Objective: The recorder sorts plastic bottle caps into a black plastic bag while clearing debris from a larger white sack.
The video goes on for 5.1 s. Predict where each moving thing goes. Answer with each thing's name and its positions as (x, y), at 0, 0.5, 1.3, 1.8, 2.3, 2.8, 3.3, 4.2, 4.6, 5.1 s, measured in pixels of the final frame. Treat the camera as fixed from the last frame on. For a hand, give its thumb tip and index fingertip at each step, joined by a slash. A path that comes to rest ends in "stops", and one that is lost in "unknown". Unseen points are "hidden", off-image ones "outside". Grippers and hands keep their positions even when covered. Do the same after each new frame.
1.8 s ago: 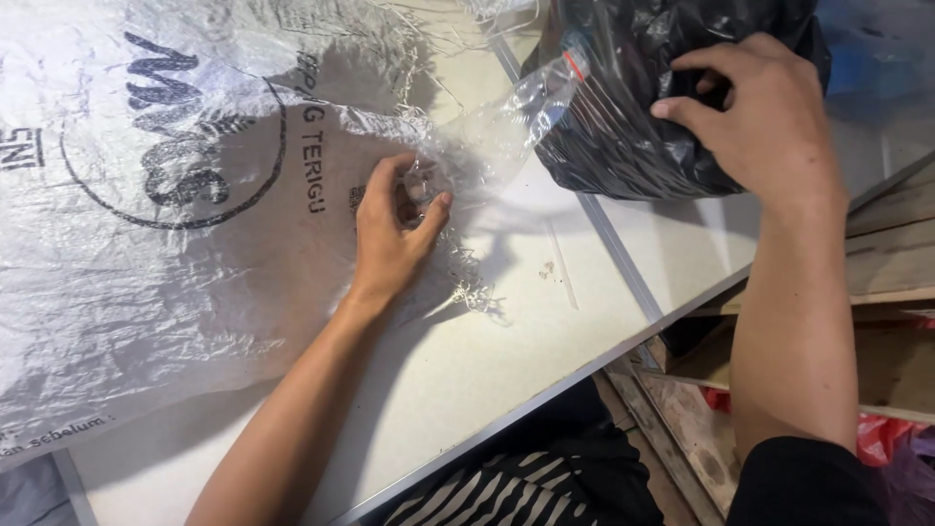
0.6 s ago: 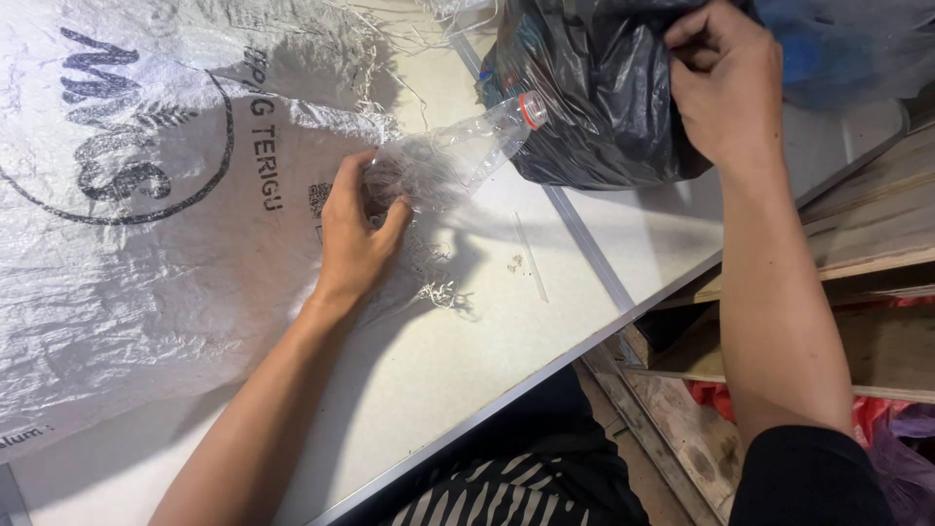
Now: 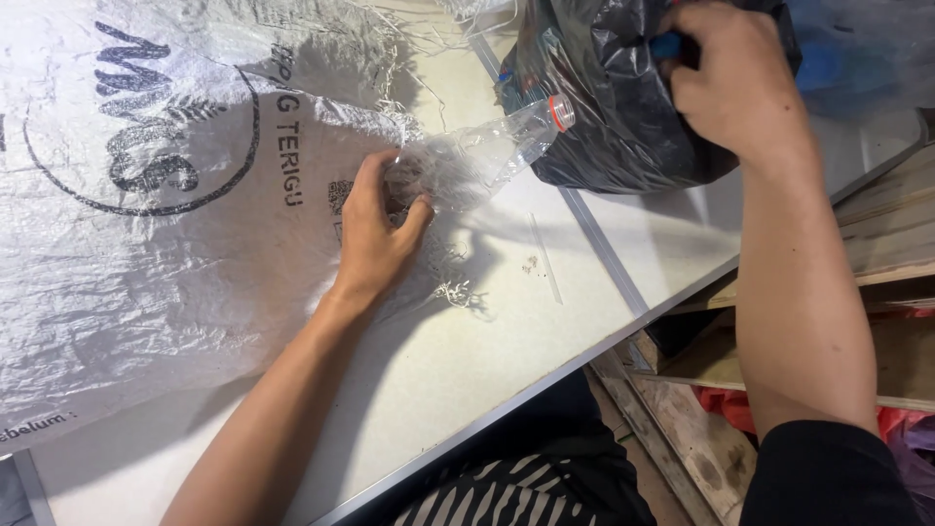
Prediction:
clear plastic bottle: (476, 153) (478, 155) (482, 158) (482, 155) (485, 155) (472, 133) (468, 132) (448, 106) stops
black plastic bag of caps: (643, 88) (643, 94) (652, 93) (653, 95) (683, 90) stops
blue bottle cap: (668, 47) (703, 53) hidden hidden hidden hidden hidden hidden hidden hidden
yellow bottle cap: hidden hidden hidden hidden (590, 96) (522, 56) (578, 71) (442, 448) (442, 448) (514, 231)
left hand: (424, 197)/(401, 159) (425, 198)/(406, 159) (430, 199)/(404, 157) (430, 202)/(406, 160) (432, 202)/(407, 161) (425, 200)/(395, 174) (428, 194)/(396, 169) (415, 180)/(387, 166) (413, 177)/(387, 162) (391, 179)/(387, 157)
right hand: (677, 71)/(663, 36) (704, 68)/(697, 45) (685, 63)/(678, 38) (676, 46)/(701, 2) (642, 48)/(630, 32) (536, 47)/(534, 10) (575, 46)/(574, 16) (501, 141)/(499, 134) (496, 141)/(507, 138) (434, 436)/(406, 428)

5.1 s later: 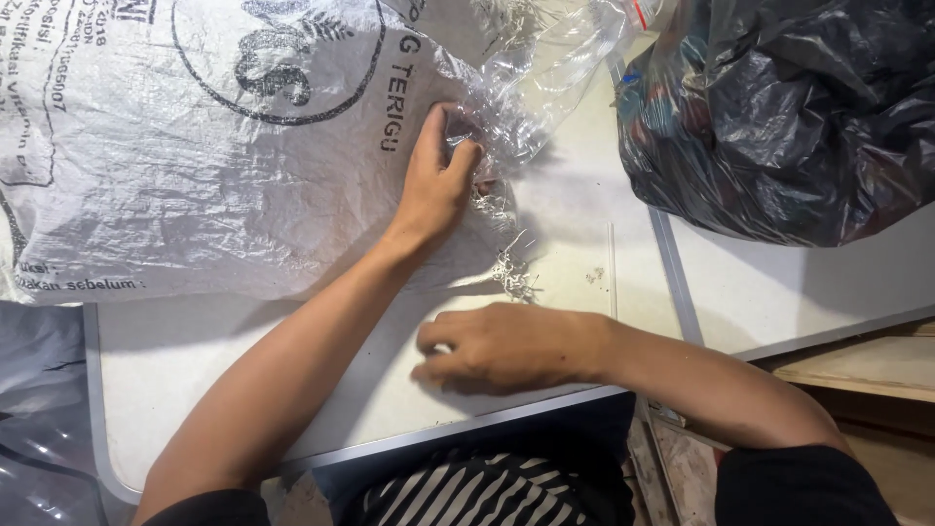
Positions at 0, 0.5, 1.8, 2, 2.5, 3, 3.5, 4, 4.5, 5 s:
clear plastic bottle: (546, 82) (555, 106) (555, 127) (559, 140) (559, 124) (566, 148) (563, 132) (566, 141) (563, 120) (564, 119)
yellow bottle cap: (594, 196) (698, 47) (655, 116) (663, 124) (666, 92) (669, 142) (666, 101) (678, 128) (716, 81) (774, 71)
left hand: (475, 143)/(476, 121) (474, 143)/(476, 117) (508, 148)/(477, 109) (517, 160)/(488, 116) (518, 157)/(489, 127) (526, 171)/(499, 129) (523, 164)/(496, 130) (523, 169)/(494, 130) (522, 162)/(494, 133) (523, 160)/(494, 131)
right hand: (445, 397)/(422, 381) (716, 50)/(719, 18) (653, 85)/(652, 107) (668, 81)/(660, 133) (667, 92)/(647, 70) (652, 93)/(654, 94) (671, 89)/(645, 98) (681, 94)/(661, 143) (673, 91)/(707, 56) (756, 76)/(785, 55)

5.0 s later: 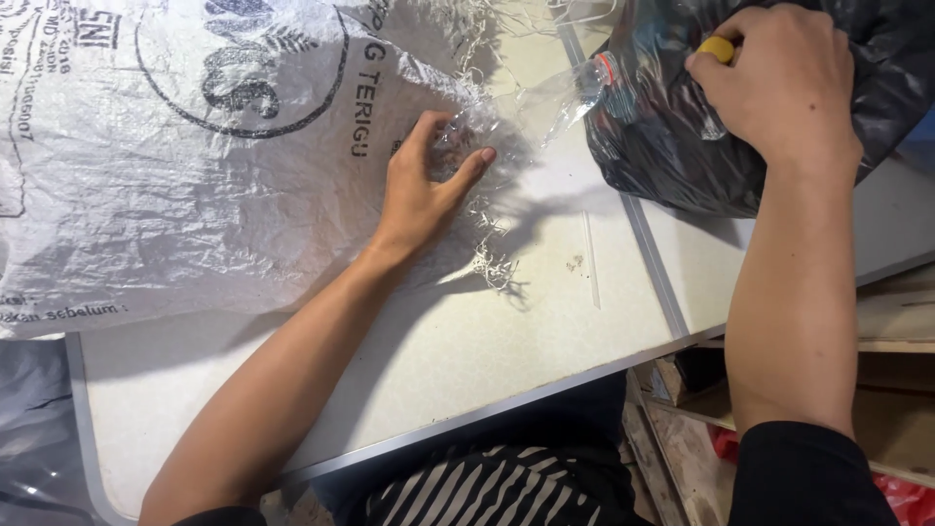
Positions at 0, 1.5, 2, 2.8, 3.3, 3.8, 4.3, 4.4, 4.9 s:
clear plastic bottle: (526, 111) (521, 114) (522, 112) (524, 112) (505, 94) (386, 52) (430, 150) (430, 153) (426, 161)
black plastic bag of caps: (723, 110) (741, 77) stops
yellow bottle cap: (716, 50) (784, 34) (591, 208) hidden hidden hidden hidden hidden hidden
red bottle cap: hidden hidden hidden hidden hidden (471, 163) (517, 98) (516, 105) (513, 116)
left hand: (490, 154)/(459, 128) (493, 152)/(463, 130) (490, 150)/(461, 126) (491, 152)/(464, 129) (473, 142)/(452, 127) (370, 123)/(356, 128) (404, 189)/(377, 176) (405, 192)/(378, 176) (398, 196)/(376, 186)
right hand: (703, 57)/(728, 35) (791, 15)/(772, 29) (574, 223)/(595, 209) (735, 44)/(749, 26) unknown

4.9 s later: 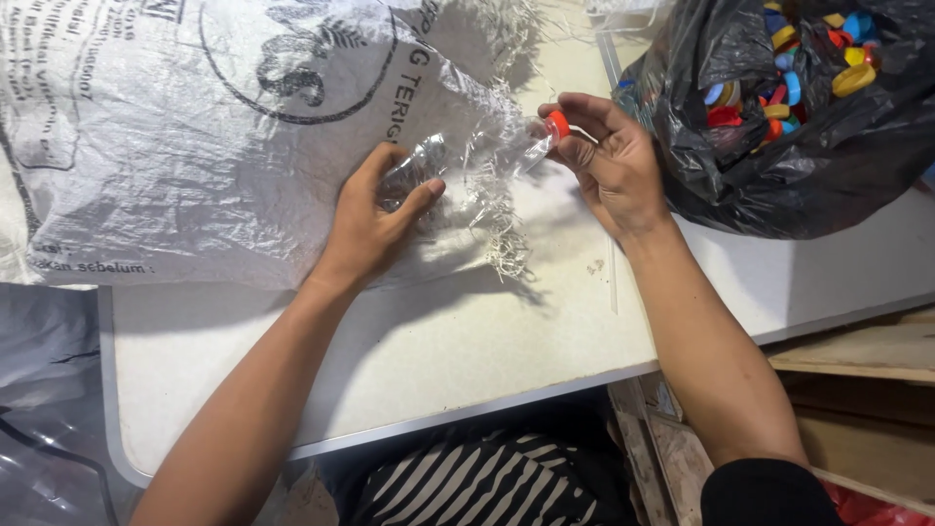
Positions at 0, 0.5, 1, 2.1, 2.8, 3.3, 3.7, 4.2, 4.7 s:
clear plastic bottle: (470, 156) (475, 173) (479, 173) (480, 185) (484, 186) (486, 188) (488, 191) (488, 185) (472, 155)
red bottle cap: (557, 124) (560, 152) (570, 150) (548, 149) (517, 158) stops
red bottle cap: hidden hidden hidden hidden hidden (840, 32) (769, 52) (676, 77) (579, 104)
left hand: (441, 187)/(419, 175) (448, 200)/(422, 174) (451, 198)/(424, 173) (453, 205)/(426, 182) (453, 209)/(428, 185) (459, 208)/(433, 184) (462, 208)/(437, 187) (458, 207)/(433, 184) (441, 186)/(422, 172)
right hand: (566, 144)/(562, 102) (566, 131)/(561, 162) (585, 118)/(550, 129) (567, 148)/(561, 144) (899, 55)/(910, 37) (841, 51)/(849, 34) unknown

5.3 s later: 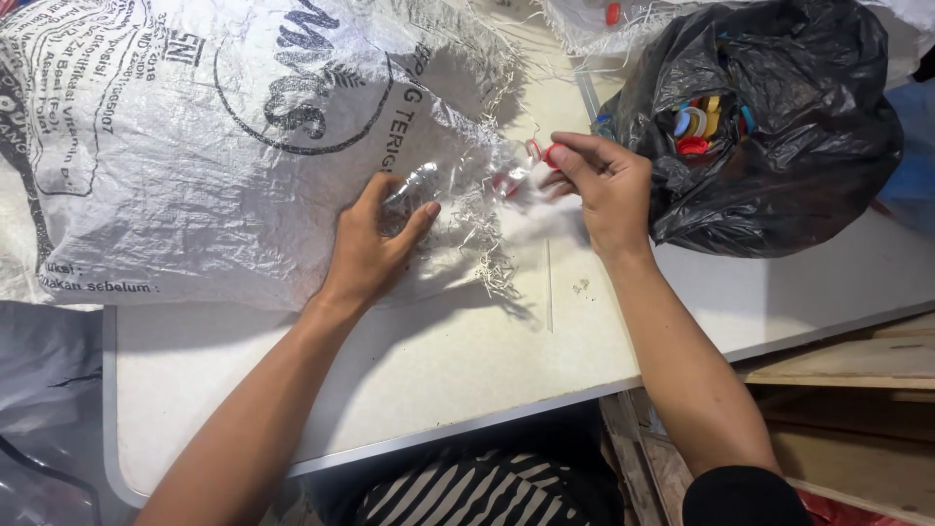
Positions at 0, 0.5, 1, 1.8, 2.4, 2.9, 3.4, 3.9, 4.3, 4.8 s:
clear plastic bottle: (459, 180) (459, 181) (463, 194) (467, 212) (449, 174) (461, 186) (454, 195) (561, 78) (602, 48) (638, 22)
red bottle cap: (503, 183) (503, 183) (503, 183) (503, 183) (500, 190) (712, 79) hidden hidden hidden hidden
red bottle cap: (551, 155) (542, 147) (546, 169) (549, 200) (524, 124) (537, 143) hidden hidden hidden hidden
plain white woven sack: (621, 23) (621, 23) (621, 23) (621, 23) (621, 23) (621, 23) (621, 23) (621, 23) (621, 23) outside
left hand: (436, 210)/(413, 196) (437, 210)/(411, 193) (435, 219)/(414, 200) (441, 227)/(416, 199) (420, 198)/(405, 193) (431, 208)/(411, 199) (433, 211)/(422, 198) (459, 115)/(490, 130) (633, 37)/(619, 34) (582, 69)/(560, 51)
right hand: (556, 156)/(552, 142) (554, 155)/(543, 135) (549, 182)/(543, 152) (541, 166)/(547, 191) (499, 215)/(499, 197) (684, 133)/(696, 117) (498, 248)/(480, 159) (601, 98)/(605, 47) unknown

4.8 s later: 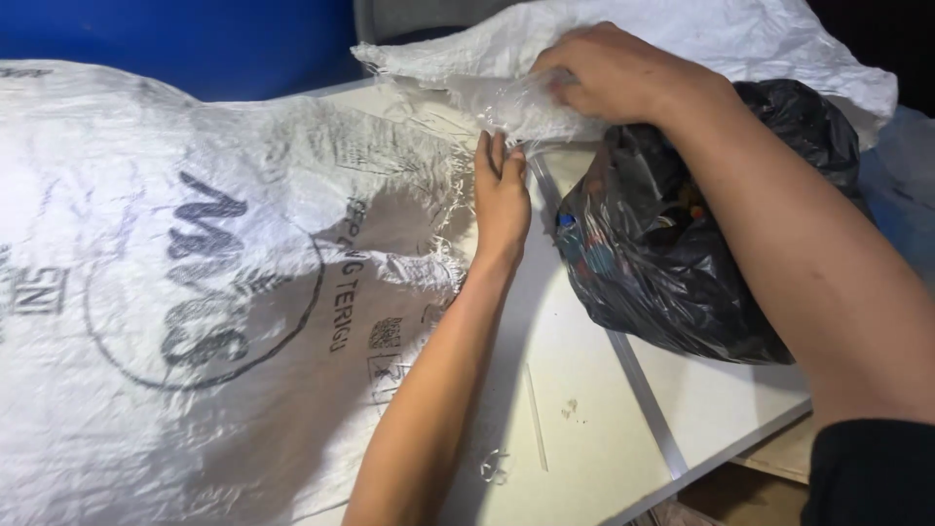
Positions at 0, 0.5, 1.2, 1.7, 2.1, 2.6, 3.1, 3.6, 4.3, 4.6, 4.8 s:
clear plastic bottle: (565, 108) (587, 65) hidden hidden hidden hidden hidden hidden hidden hidden hidden
black plastic bag of caps: (690, 226) (690, 226) (704, 221) (722, 214) (740, 236) (705, 231) (723, 230) (707, 242) (703, 271) stops
plain white woven sack: (643, 44) (588, 55) (655, 98) stops
printed white flour sack: (183, 321) (183, 321) (183, 321) (183, 321) (183, 321) (183, 321) (183, 321) (183, 321) (183, 321) (56, 341) (73, 334)
left hand: (512, 151)/(484, 125) (511, 149)/(489, 126) (651, 278)/(570, 236) (667, 267)/(584, 210) (701, 207)/(653, 147) (580, 180)/(583, 186) (638, 202)/(624, 189) (545, 186)/(567, 185) (472, 334)/(431, 274) (394, 403)/(344, 370) (374, 379)/(350, 369)
right hand: (558, 92)/(540, 66) (630, 58)/(639, 41) (835, 198)/(814, 182) (842, 239)/(813, 224) (810, 291)/(875, 263) (797, 302)/(819, 315) (684, 342)/(705, 322) (797, 369)/(818, 362) (523, 384)/(513, 349) (375, 344)/(364, 317) (374, 313)/(371, 311)

